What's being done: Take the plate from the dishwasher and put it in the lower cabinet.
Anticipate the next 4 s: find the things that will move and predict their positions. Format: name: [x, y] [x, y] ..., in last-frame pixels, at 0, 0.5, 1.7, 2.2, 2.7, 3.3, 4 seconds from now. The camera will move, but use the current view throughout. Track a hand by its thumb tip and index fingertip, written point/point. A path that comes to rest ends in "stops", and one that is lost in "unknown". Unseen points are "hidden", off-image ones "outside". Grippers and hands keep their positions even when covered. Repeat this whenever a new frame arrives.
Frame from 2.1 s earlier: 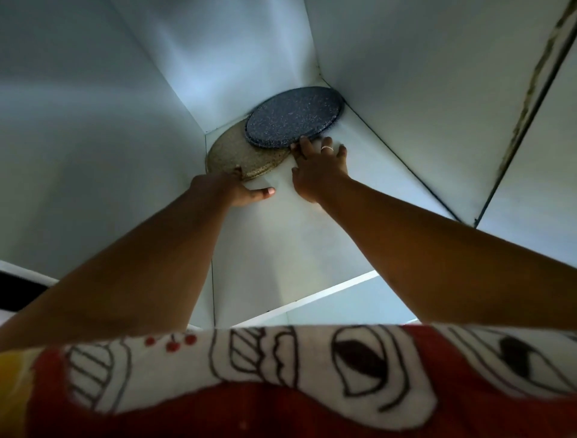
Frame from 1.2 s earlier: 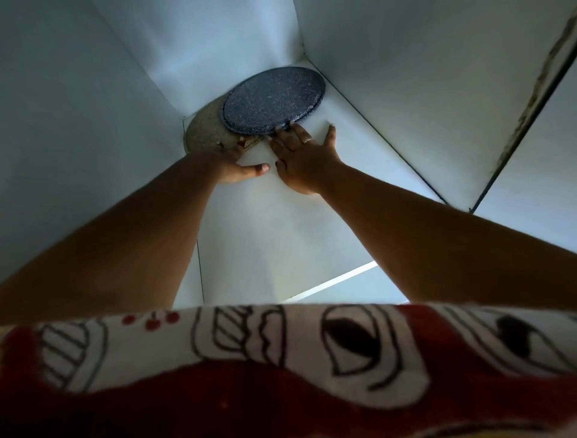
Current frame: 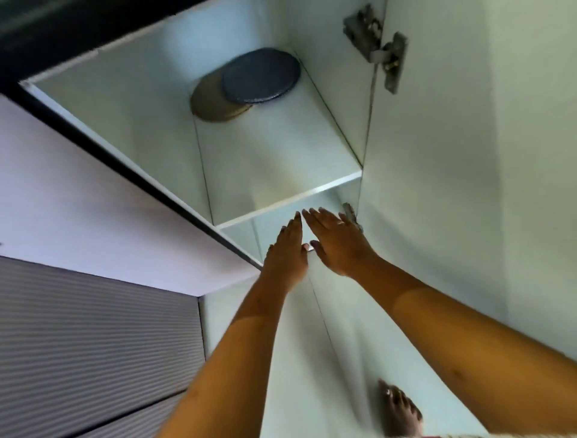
left hand: [305, 241]/[296, 212] [468, 401]/[441, 343] outside outside outside outside outside
right hand: [311, 239]/[305, 207] [469, 390]/[443, 339] outside outside outside outside outside

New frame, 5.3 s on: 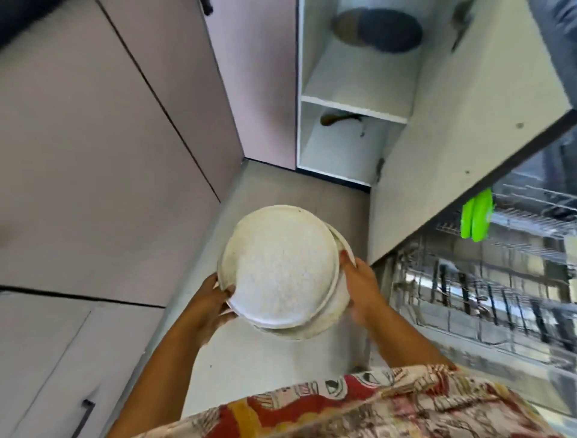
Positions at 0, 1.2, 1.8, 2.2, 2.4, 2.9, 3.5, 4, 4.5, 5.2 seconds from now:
white round plate: [279, 266] [350, 63] [348, 31] [350, 41] stops
white round plate: [323, 303] [376, 33] [388, 50] stops
left hand: [240, 285]/[232, 270] [342, 67]/[332, 60] [347, 35]/[334, 34] [341, 38]/[334, 46] [344, 55]/[335, 44] [342, 68]/[343, 51] [342, 97]/[343, 83] [347, 123]/[345, 110] [354, 200]/[355, 191] [450, 273]/[452, 276]
right hand: [340, 249]/[334, 253] [386, 39]/[388, 25] [382, 68]/[367, 47] [379, 75]/[362, 57] [373, 76]/[362, 55] [373, 79]/[367, 55] [370, 100]/[373, 83] [365, 131]/[367, 109] [369, 219]/[372, 191] [460, 294]/[456, 271]

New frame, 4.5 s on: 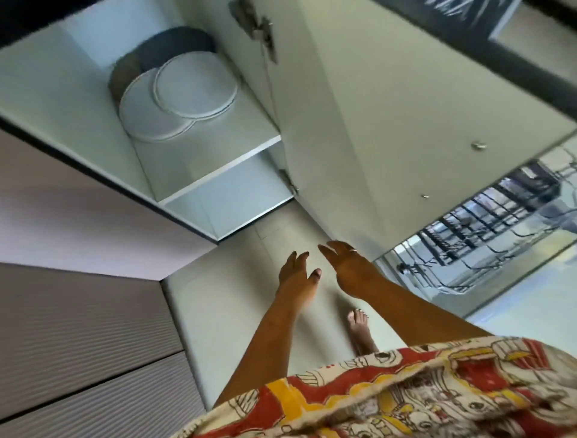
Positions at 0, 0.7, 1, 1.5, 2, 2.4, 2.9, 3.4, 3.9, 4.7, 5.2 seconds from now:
green plastic plate: hidden [391, 156] [391, 156] [386, 151] [382, 149] [376, 159] [392, 163] [457, 199] [420, 323] [172, 266] [160, 129]
green plastic plate: hidden [405, 151] [405, 151] [405, 148] [402, 146] [402, 134] [409, 132] [498, 216] [453, 332] [235, 233] [200, 101]
left hand: [318, 268]/[306, 251] [458, 257]/[457, 252] [429, 195]/[423, 192] [389, 165]/[385, 168] [386, 163]/[386, 163] [376, 171]/[370, 168] [388, 175]/[387, 171] [442, 213]/[437, 209] [382, 325]/[391, 328] [170, 294]/[171, 280] [157, 143]/[154, 136]
right hand: [345, 267]/[320, 237] [471, 256]/[446, 235] [458, 212]/[439, 192] [418, 166]/[400, 147] [397, 168]/[387, 140] [407, 152]/[389, 134] [426, 155]/[408, 137] [552, 221]/[551, 191] [471, 324]/[466, 313] [235, 236]/[234, 219] [204, 92]/[200, 69]

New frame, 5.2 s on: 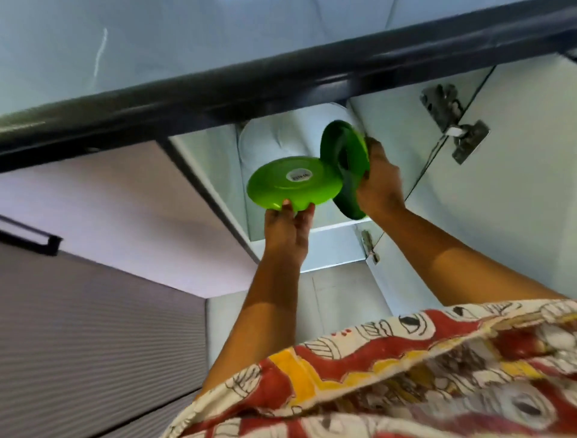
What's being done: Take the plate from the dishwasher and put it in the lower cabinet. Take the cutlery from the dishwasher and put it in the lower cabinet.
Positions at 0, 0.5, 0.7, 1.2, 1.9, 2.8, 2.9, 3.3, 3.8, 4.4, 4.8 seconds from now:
green plastic plate: [294, 182] [276, 167] [278, 174] [281, 167] stops
green plastic plate: [345, 168] [339, 149] [343, 158] [339, 154] stops
left hand: [291, 199]/[286, 188] [279, 187]/[276, 178] [280, 199]/[274, 197] [278, 198]/[285, 195] [292, 186]/[270, 175] [376, 297]/[360, 261] [393, 335]/[375, 297] outside/[440, 427] outside outside outside
right hand: [361, 165]/[363, 141] [347, 177]/[331, 170] [351, 183]/[333, 174] [336, 189]/[331, 155] [329, 188]/[334, 148] [378, 293]/[385, 255] [394, 336]/[397, 295] outside outside outside outside

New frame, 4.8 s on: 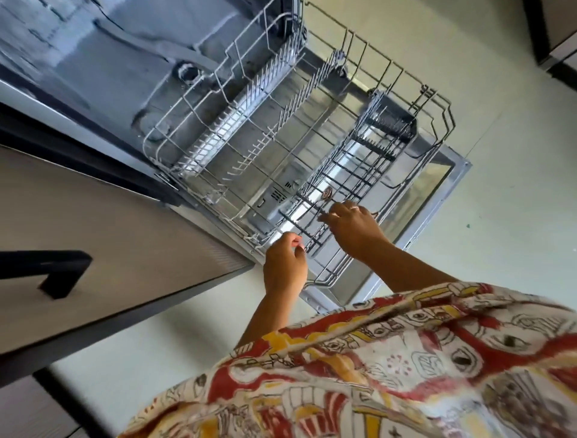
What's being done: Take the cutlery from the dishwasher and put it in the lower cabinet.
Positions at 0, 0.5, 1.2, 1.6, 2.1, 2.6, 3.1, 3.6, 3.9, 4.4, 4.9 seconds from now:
large steel spoon: [313, 238] [317, 245] [323, 255] [342, 233] [368, 204] [325, 176] [319, 176] [316, 179] [312, 272] outside outside
small steel spoon: hidden hidden hidden [315, 199] [282, 215] [283, 200] [280, 200] [267, 222] [270, 285] outside outside
small steel spoon: [322, 200] [322, 200] hidden hidden hidden hidden [310, 206] [301, 218] [293, 304] [103, 437] outside
left hand: [298, 245]/[302, 240] [304, 208]/[299, 202] [312, 213]/[313, 215] [303, 218]/[304, 217] [283, 226]/[282, 212] [280, 223]/[276, 205] [279, 223]/[284, 216] [287, 245]/[291, 241] [274, 307]/[285, 314] outside outside
right hand: [331, 224]/[317, 212] [325, 225]/[314, 218] [344, 250]/[323, 241] [341, 223]/[328, 214] [369, 190]/[365, 190] [309, 188]/[327, 191] [316, 189]/[321, 197] [309, 192]/[313, 198] [294, 281]/[298, 291] outside outside

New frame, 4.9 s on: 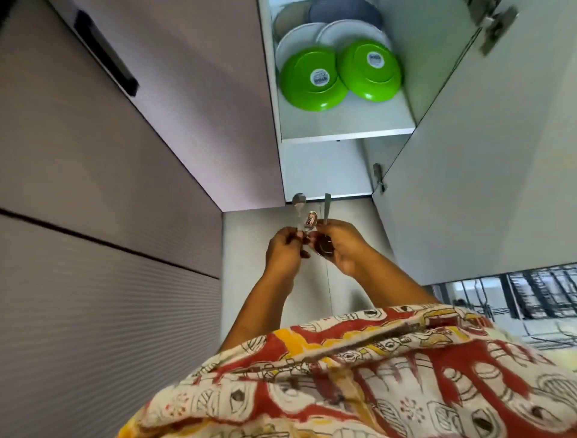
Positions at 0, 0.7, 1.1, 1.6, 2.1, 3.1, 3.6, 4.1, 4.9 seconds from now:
large steel spoon: [326, 224] [342, 131] [337, 110] [320, 114] [314, 108] [320, 96] stops
small steel spoon: [299, 211] [318, 131] [315, 118] [304, 115] [298, 125] [326, 106] [315, 104] [312, 103] [315, 112]
small steel spoon: [309, 225] [329, 145] [325, 129] [312, 127] [305, 136] [328, 118] [319, 125] stops
left hand: [295, 232]/[304, 231] [325, 149]/[330, 148] [323, 137]/[327, 134] [310, 134]/[312, 132] [301, 145]/[306, 141] [313, 125]/[322, 123] [304, 122]/[311, 120] [300, 120]/[305, 122] [297, 122]/[303, 122]
right hand: [314, 227]/[308, 226] [347, 146]/[339, 151] [359, 134]/[342, 127] [344, 126]/[332, 131] [338, 123]/[323, 122] [337, 109]/[335, 111] [330, 118]/[330, 114] [330, 118]/[327, 115] [327, 116]/[321, 112]

